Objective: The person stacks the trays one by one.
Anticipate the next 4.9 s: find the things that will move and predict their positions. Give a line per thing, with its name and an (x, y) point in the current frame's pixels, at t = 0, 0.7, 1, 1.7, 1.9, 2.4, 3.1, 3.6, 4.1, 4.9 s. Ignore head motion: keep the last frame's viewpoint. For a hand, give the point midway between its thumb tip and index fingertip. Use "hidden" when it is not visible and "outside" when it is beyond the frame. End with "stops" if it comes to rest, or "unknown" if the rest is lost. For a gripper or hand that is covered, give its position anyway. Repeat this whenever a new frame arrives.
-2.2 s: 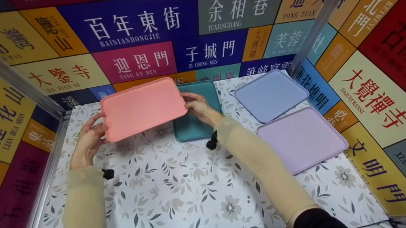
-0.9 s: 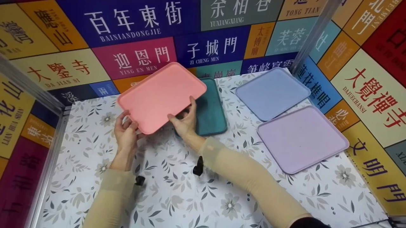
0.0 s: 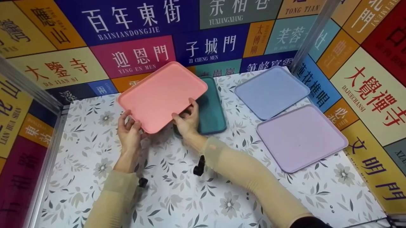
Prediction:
pink tray: (163, 97) (166, 101) (165, 104) (181, 99) (188, 96) (196, 98) (197, 103) stops
left hand: (140, 113) (130, 102) (135, 97) (159, 98) (165, 96) (176, 98) (177, 105) (177, 106) (177, 107) (182, 108)
right hand: (185, 103) (193, 101) (195, 99) (210, 90) (215, 88) (222, 90) (221, 95) (222, 98) (223, 100) (226, 104)

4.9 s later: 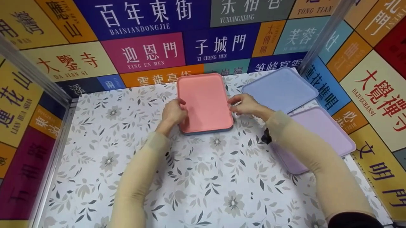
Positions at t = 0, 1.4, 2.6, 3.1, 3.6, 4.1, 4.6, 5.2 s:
lilac tray: (318, 131) (318, 131) (309, 136) (310, 136) (309, 136) (307, 130) (298, 124) (291, 114)
left hand: (189, 105) (239, 117) (274, 138) (278, 138) (276, 135) (270, 127) (262, 120) (253, 107)
right hand: (233, 103) (284, 101) (326, 112) unknown

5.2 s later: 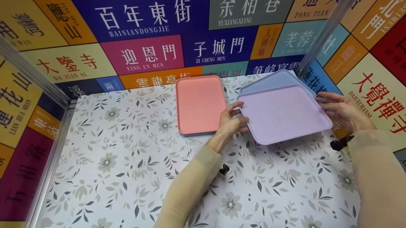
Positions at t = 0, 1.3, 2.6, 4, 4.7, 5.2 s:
lilac tray: (285, 114) (256, 92) (252, 91) (233, 95) (216, 96) (204, 100)
left hand: (250, 109) (234, 100) (218, 89) (211, 90) (194, 97) (184, 102)
right hand: (321, 97) (282, 100) (279, 94) (263, 90) (243, 91) (230, 94)

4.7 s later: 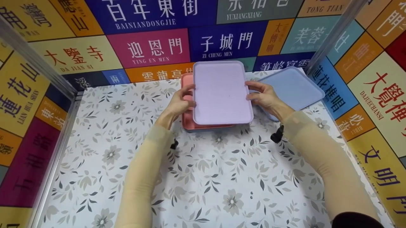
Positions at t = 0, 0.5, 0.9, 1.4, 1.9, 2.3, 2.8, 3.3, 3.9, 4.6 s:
lilac tray: (221, 92) (209, 96) (207, 98) stops
light blue tray: (290, 91) (290, 91) (290, 91) (290, 91) (290, 91) (290, 91) (290, 91) (290, 91) (290, 91) (281, 85)
left hand: (200, 92) (189, 97) (186, 98) (187, 101) (188, 101) (191, 98) (208, 91) (228, 88) (254, 94) (263, 97)
right hand: (249, 88) (236, 90) (233, 93) (234, 94) (235, 94) (237, 93) (250, 87) (269, 82) (297, 82) (313, 99)

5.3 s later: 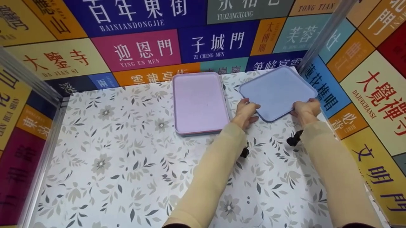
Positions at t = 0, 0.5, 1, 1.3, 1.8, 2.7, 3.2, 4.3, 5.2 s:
light blue tray: (278, 94) (276, 94) (277, 87) (274, 87) (270, 84) (264, 87) (254, 94) (227, 94) (200, 101)
left hand: (257, 100) (255, 99) (251, 95) (249, 95) (245, 94) (226, 76) (226, 81) (204, 89) (178, 98)
right hand: (306, 101) (303, 100) (301, 95) (292, 97) (288, 93) (293, 90) (286, 93) (256, 88) (229, 93)

